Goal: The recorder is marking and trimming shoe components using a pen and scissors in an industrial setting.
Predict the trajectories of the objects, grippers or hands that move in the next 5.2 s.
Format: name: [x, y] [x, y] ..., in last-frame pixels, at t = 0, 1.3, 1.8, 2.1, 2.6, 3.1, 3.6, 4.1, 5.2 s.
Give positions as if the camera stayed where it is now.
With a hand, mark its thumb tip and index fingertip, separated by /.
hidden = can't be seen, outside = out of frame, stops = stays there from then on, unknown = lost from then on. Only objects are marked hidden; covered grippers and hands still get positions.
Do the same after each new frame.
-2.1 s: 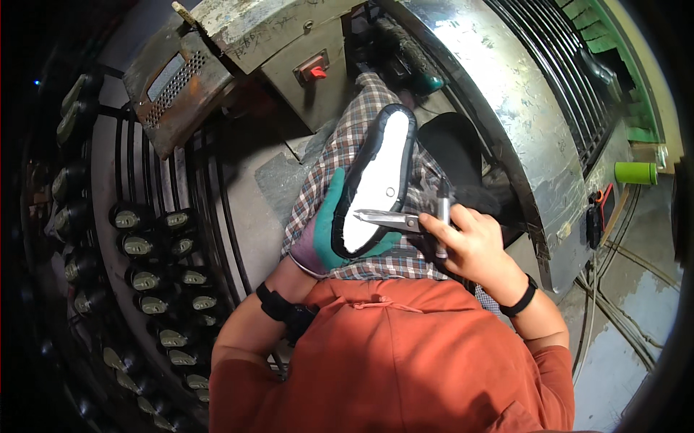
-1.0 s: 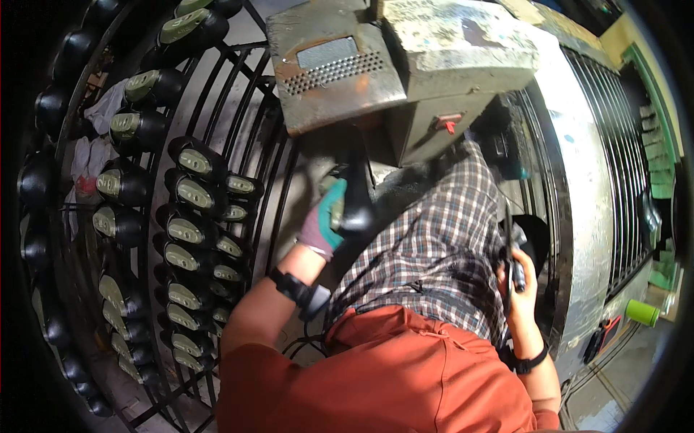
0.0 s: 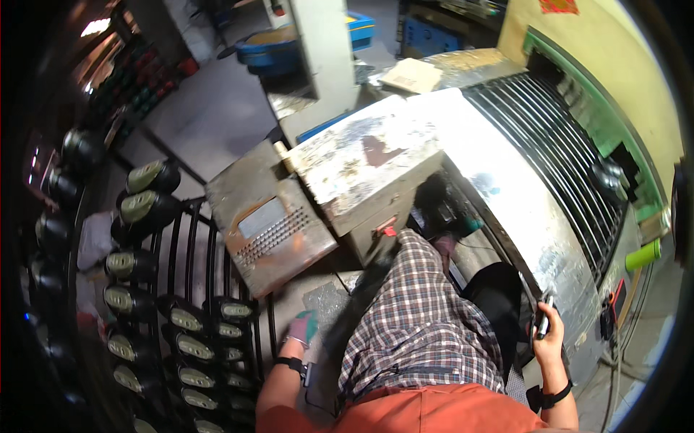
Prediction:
scissors and marker pen held together: [542, 316] [576, 347] [576, 333] [528, 340] [488, 352] [478, 352] [490, 351] [478, 351] [526, 298]
black shoe with white insole: [607, 180] [610, 198] [592, 245] [500, 312] [462, 330] [453, 327] [461, 333] [459, 334] [477, 361]
left hand: [306, 317]/[306, 313] [584, 199]/[586, 181] [547, 266]/[533, 269] [464, 350]/[461, 339] [438, 372]/[439, 353] [431, 370]/[430, 353] [438, 373]/[439, 349] [437, 377]/[440, 351] [408, 352]/[407, 314]
right hand: [532, 329]/[541, 307] [569, 348]/[575, 338] [571, 340]/[583, 326] [522, 356]/[528, 331] [494, 365]/[481, 344] [488, 369]/[475, 347] [490, 369]/[489, 349] [491, 363]/[482, 346] [525, 322]/[510, 315]

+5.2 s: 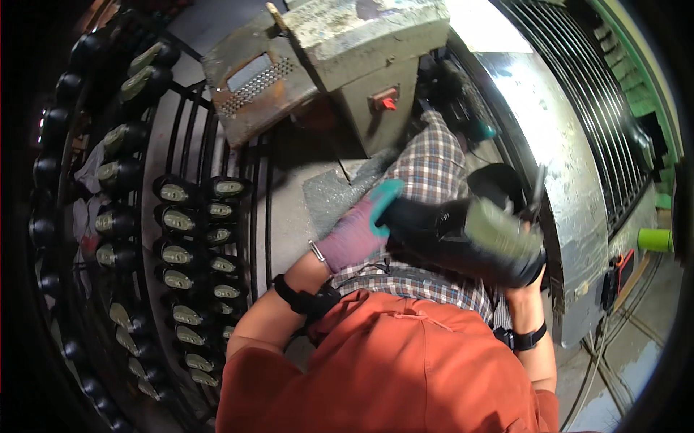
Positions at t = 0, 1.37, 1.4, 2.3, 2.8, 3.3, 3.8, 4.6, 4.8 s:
scissors and marker pen held together: [535, 206] [508, 241] [513, 241] [568, 290] [580, 310] [582, 287] [492, 252] [472, 243] [472, 244]
black shoe with white insole: [461, 238] [172, 166] [172, 162] hidden hidden hidden [187, 156] stops
black shoe with white insole: [638, 139] [638, 139] [638, 139] [638, 139] [630, 156] [596, 174] [450, 213] [444, 209] [443, 210]
left hand: [392, 228]/[395, 180] [188, 153]/[179, 150] [186, 151]/[179, 149] [608, 137]/[617, 106] [616, 159]/[621, 131] [565, 162]/[552, 163] [400, 205]/[432, 227] [401, 219]/[430, 234] [421, 238]/[429, 232]
right hand: [530, 234]/[514, 222] [499, 256]/[513, 234] [500, 255]/[514, 232] [557, 301]/[572, 294] [570, 306]/[582, 298] [574, 295]/[590, 284] [494, 279]/[489, 243] [477, 269]/[465, 237] [480, 269]/[469, 238]

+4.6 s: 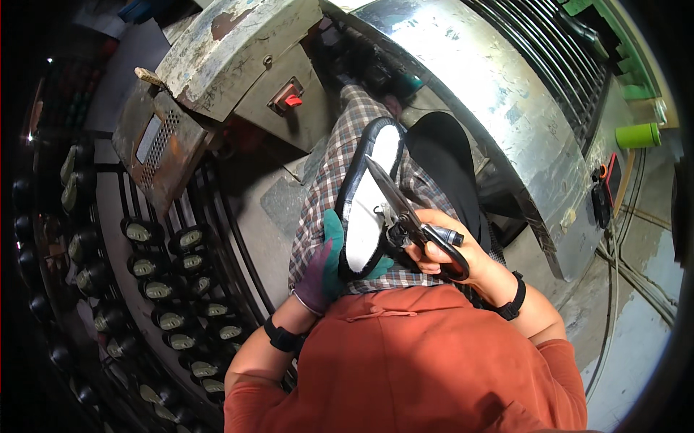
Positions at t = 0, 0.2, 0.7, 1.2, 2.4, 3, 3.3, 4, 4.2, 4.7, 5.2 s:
scissors and marker pen held together: [412, 224] [413, 224] [427, 228] [423, 226] [437, 197] [411, 228] [381, 209] [485, 182] [512, 197] [489, 190] [546, 175]
black shoe with white insole: [369, 198] [368, 199] [363, 202] [357, 202] [354, 219] [345, 234] [229, 286] [176, 228] [176, 206] [178, 214] [178, 214]
left hand: [329, 224]/[373, 223] [356, 237]/[372, 221] [320, 213]/[374, 217] [315, 212]/[371, 214] [341, 247]/[360, 217] [360, 245]/[356, 215] [245, 270]/[251, 250] [196, 216]/[201, 216] [182, 212]/[181, 221] [213, 211]/[209, 213] [339, 97]/[340, 75]
right hand: [426, 251]/[404, 219] [430, 250]/[409, 218] [455, 247]/[435, 223] [457, 243]/[430, 222] [428, 214]/[430, 181] [405, 245]/[396, 205] [375, 231]/[371, 194] [482, 206]/[485, 176] [497, 204]/[504, 175] [482, 209]/[489, 177] [540, 193]/[554, 169]

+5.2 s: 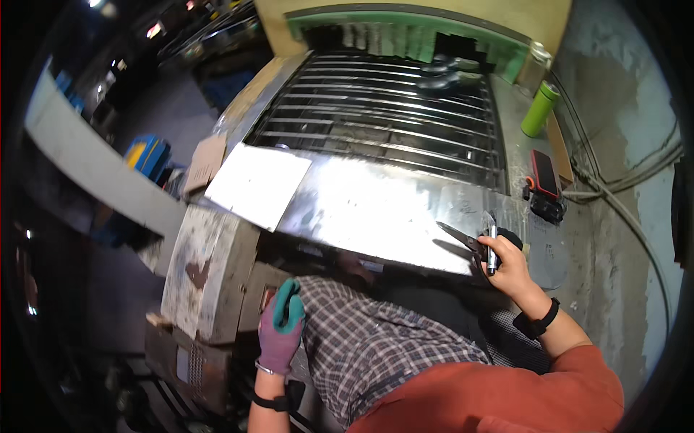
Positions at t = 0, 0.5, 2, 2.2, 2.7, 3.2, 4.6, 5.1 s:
scissors and marker pen held together: [480, 249] [508, 259] [410, 353] [405, 350] [398, 358] [409, 349] [431, 297] [360, 371]
black shoe with white insole: [447, 80] [447, 80] [360, 358] [358, 356] [352, 361] [352, 361] [381, 382] [324, 417]
left hand: [300, 306]/[292, 288] [431, 123]/[413, 91] [332, 369]/[371, 352] [330, 370]/[370, 354] [336, 387]/[366, 358] [328, 375]/[367, 359] [357, 393]/[330, 367] [319, 418]/[324, 398]
right hand: [484, 264]/[483, 241] [506, 273]/[513, 255] [422, 362]/[400, 348] [416, 357]/[396, 345] [412, 369]/[390, 355] [428, 355]/[409, 344] [425, 312]/[414, 306] [367, 386]/[349, 364]

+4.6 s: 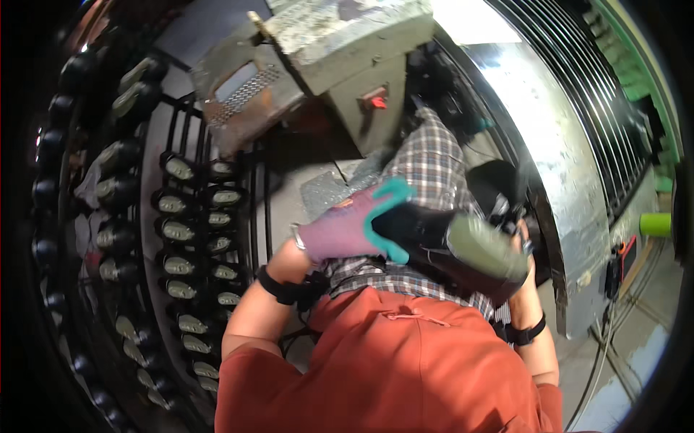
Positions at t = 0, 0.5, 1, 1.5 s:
scissors and marker pen held together: [517, 222] [418, 223] [476, 215] [513, 230]
black shoe with white insole: [450, 247] [344, 239] [200, 150] [171, 168]
left hand: [400, 241]/[396, 192] [325, 239]/[346, 223] [183, 153]/[189, 143] [191, 150]/[179, 142]
right hand: [504, 228]/[493, 217] [409, 244]/[412, 207] [465, 233]/[469, 207] [501, 251]/[514, 224]

